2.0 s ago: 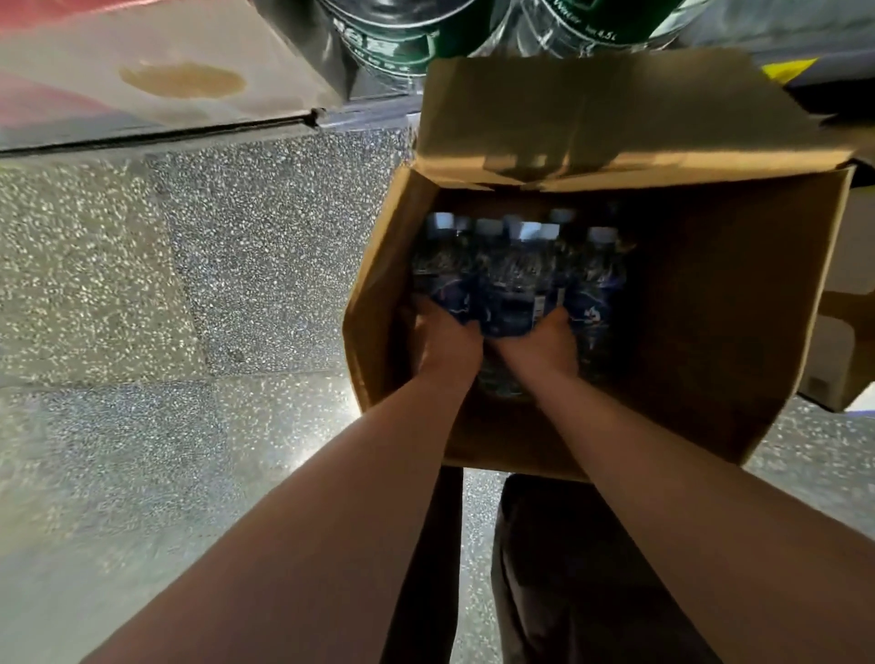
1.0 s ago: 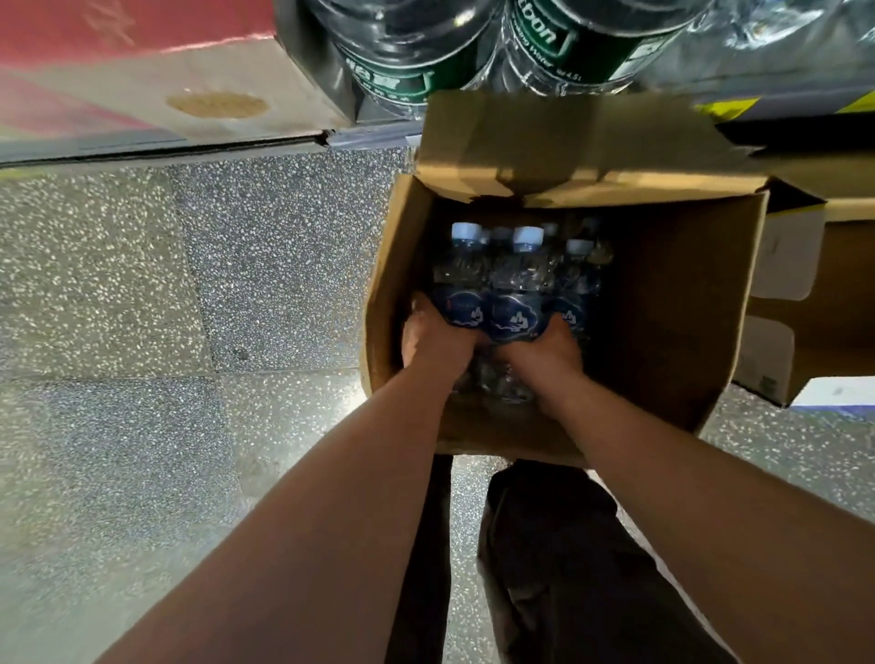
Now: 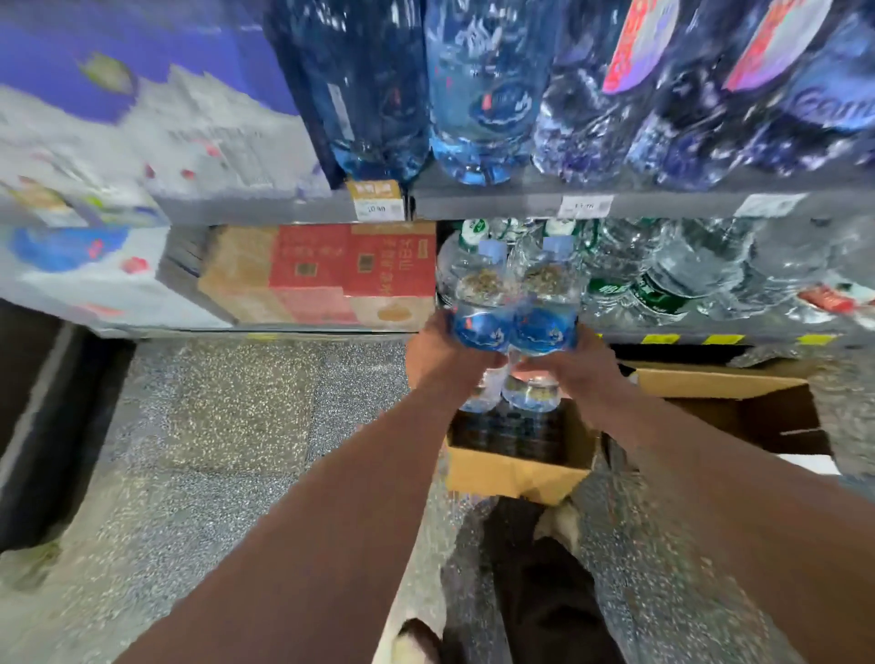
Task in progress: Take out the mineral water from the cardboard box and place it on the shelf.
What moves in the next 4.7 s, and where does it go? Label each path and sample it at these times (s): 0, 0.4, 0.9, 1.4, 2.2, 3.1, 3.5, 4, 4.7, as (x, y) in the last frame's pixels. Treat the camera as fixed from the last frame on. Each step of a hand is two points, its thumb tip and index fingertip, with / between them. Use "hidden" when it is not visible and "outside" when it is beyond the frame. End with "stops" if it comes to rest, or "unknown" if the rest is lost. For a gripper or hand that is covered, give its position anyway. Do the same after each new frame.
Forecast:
small water bottle with blue label: (483, 326) outside hidden hidden hidden hidden hidden hidden hidden
small water bottle with blue label: (544, 326) outside hidden hidden hidden hidden hidden hidden hidden
left hand: (506, 359)/(471, 325) outside unknown
right hand: (511, 379)/(522, 339) (541, 120)/outside unknown

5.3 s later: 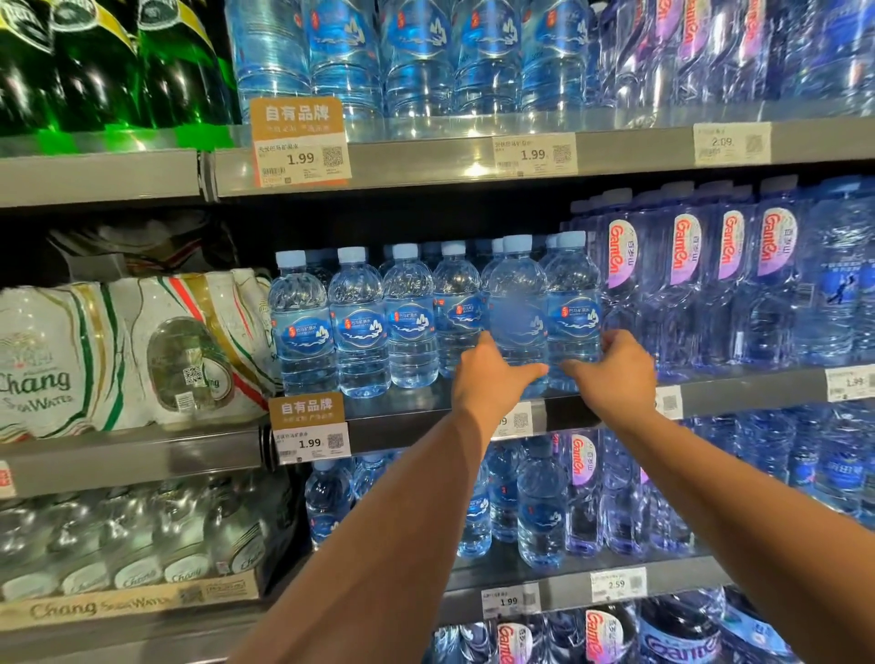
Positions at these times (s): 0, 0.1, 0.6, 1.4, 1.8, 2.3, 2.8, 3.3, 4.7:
left hand: (545, 361)/(499, 341) (538, 362)/(483, 337) (517, 469)/(492, 436) outside outside outside outside outside outside
right hand: (563, 357)/(599, 340) (572, 364)/(600, 348) (590, 453)/(599, 442) outside outside outside outside outside outside

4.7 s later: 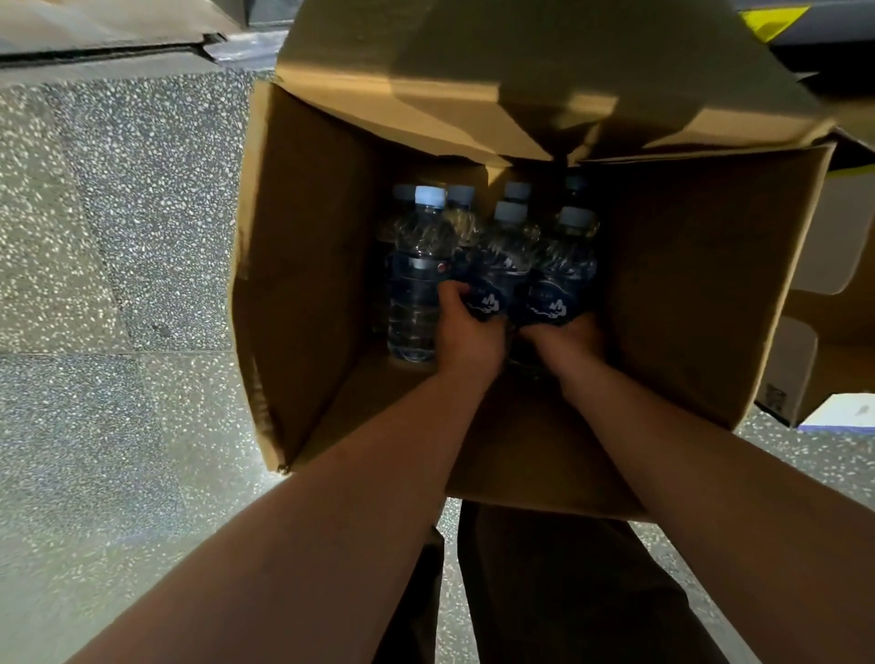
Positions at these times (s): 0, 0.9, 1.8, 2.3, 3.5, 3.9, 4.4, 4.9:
small water bottle with blue label: (558, 290) (593, 305) hidden hidden hidden hidden hidden hidden
left hand: (505, 315)/(476, 287) (530, 358)/(463, 280) unknown
right hand: (517, 324)/(555, 305) (525, 375)/(582, 323) unknown

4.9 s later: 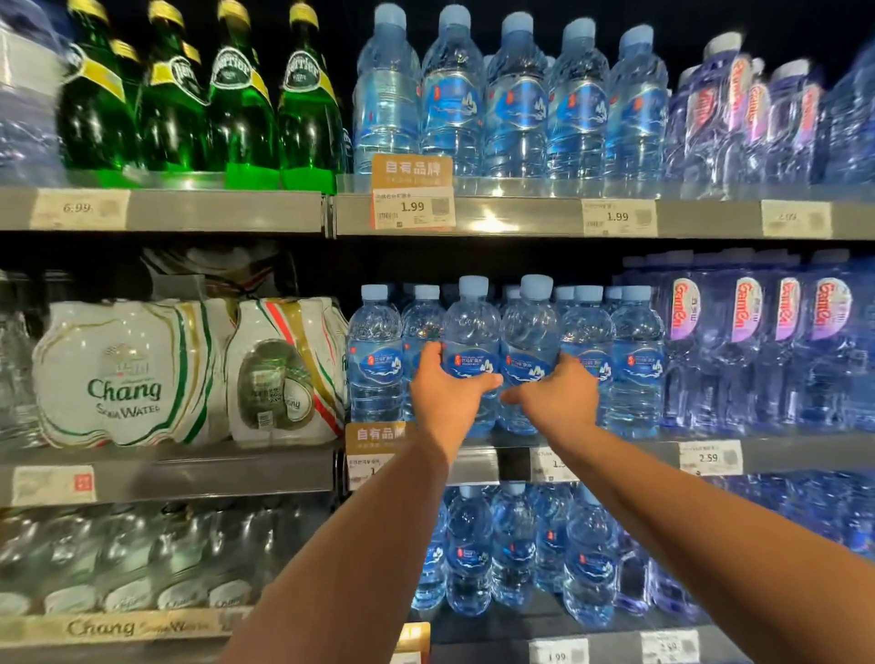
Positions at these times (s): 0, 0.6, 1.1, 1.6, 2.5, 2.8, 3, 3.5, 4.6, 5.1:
left hand: (499, 376)/(450, 347) (496, 384)/(445, 358) (489, 390)/(443, 361) (495, 391)/(446, 367) (496, 500)/(476, 483) (531, 597)/(505, 580) outside outside outside outside
right hand: (500, 393)/(537, 373) (499, 390)/(546, 371) (512, 393)/(554, 380) (517, 395)/(554, 386) (536, 484)/(548, 469) (590, 583)/(597, 570) outside outside outside outside

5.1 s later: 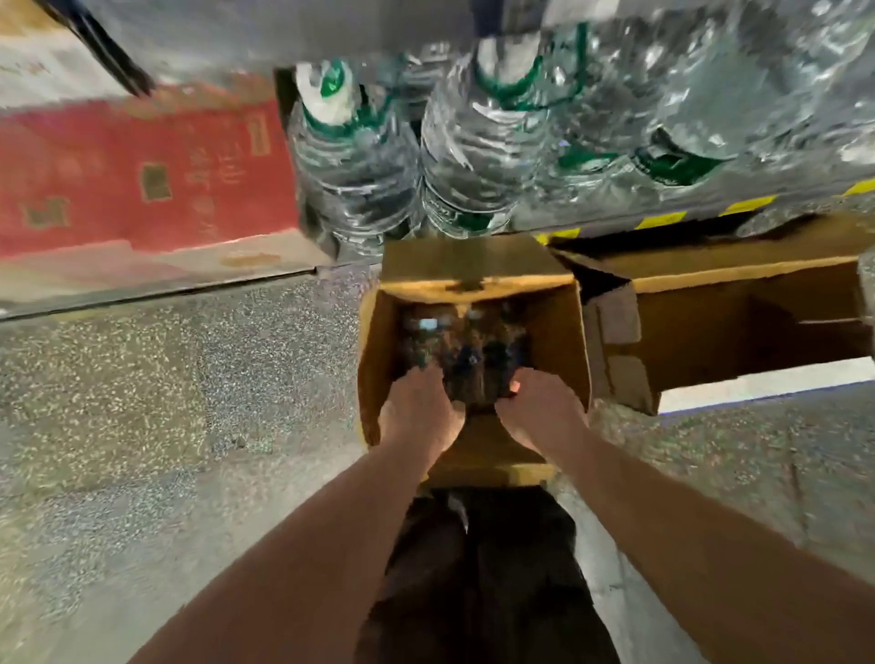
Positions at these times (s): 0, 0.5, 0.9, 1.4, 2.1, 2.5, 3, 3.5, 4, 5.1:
small water bottle with blue label: (428, 356) (431, 365) (431, 364) (432, 368) (431, 371) (449, 369) (464, 378) (439, 385) (129, 562) hidden
small water bottle with blue label: hidden (507, 343) (511, 345) (512, 348) (512, 352) (511, 353) (521, 377) (528, 372) outside hidden
left hand: (458, 395)/(441, 374) (453, 376)/(413, 363) (452, 379)/(412, 360) (454, 382)/(416, 365) (456, 384)/(416, 366) (471, 380)/(431, 359) (491, 377)/(472, 377) (479, 393)/(461, 383) outside/(167, 507) unknown
right hand: (505, 395)/(509, 394) (466, 379)/(474, 369) (499, 366)/(513, 360) (497, 375)/(514, 360) (490, 382)/(513, 364) (485, 378)/(515, 357) (501, 423)/(508, 386) (496, 436)/(497, 377) outside/(173, 599) unknown

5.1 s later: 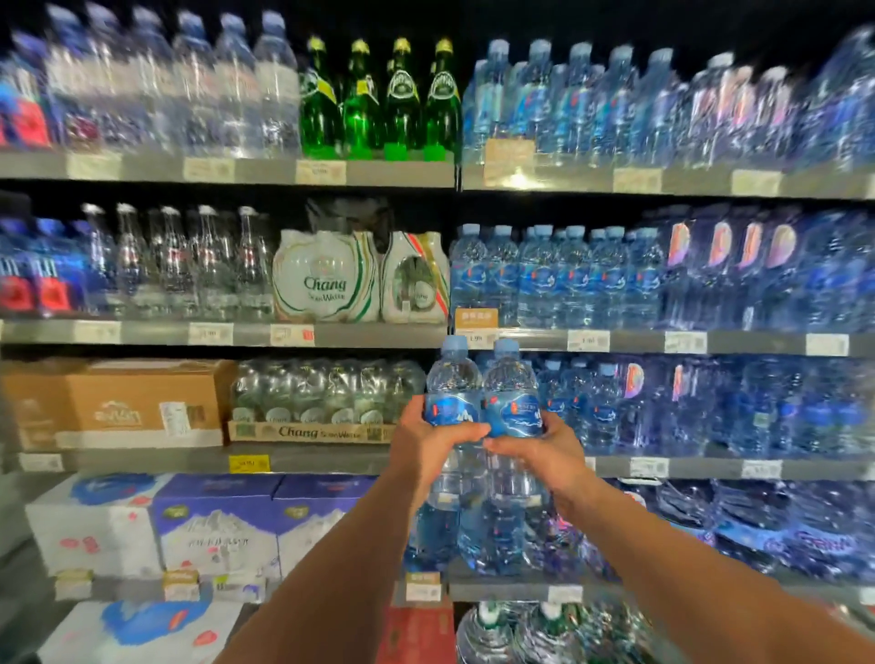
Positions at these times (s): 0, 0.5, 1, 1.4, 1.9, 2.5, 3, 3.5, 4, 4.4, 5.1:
small water bottle with blue label: (454, 418) (489, 329) (469, 276) (475, 253) (473, 248) (469, 250) (467, 255) (465, 258) (465, 260) (466, 265) (467, 272)
small water bottle with blue label: (511, 418) (542, 327) (511, 274) (512, 256) (511, 254) (506, 257) (504, 261) (503, 267) (503, 269) stops
left hand: (486, 433)/(459, 407) (518, 340)/(488, 316) (495, 271)/(466, 270) (500, 251)/(474, 252) (494, 245)/(473, 236) (488, 252)/(473, 238) (486, 256)/(466, 242) (486, 255)/(459, 247) (489, 258)/(458, 253) (488, 267)/(456, 263) (485, 278)/(455, 253)
right hand: (485, 443)/(523, 415) (520, 354)/(543, 328) (492, 288)/(511, 284) (490, 270)/(517, 268) (485, 266)/(521, 256) (482, 272)/(517, 257) (483, 273)/(518, 257) (483, 282)/(512, 270) (484, 288)/(513, 273) stops

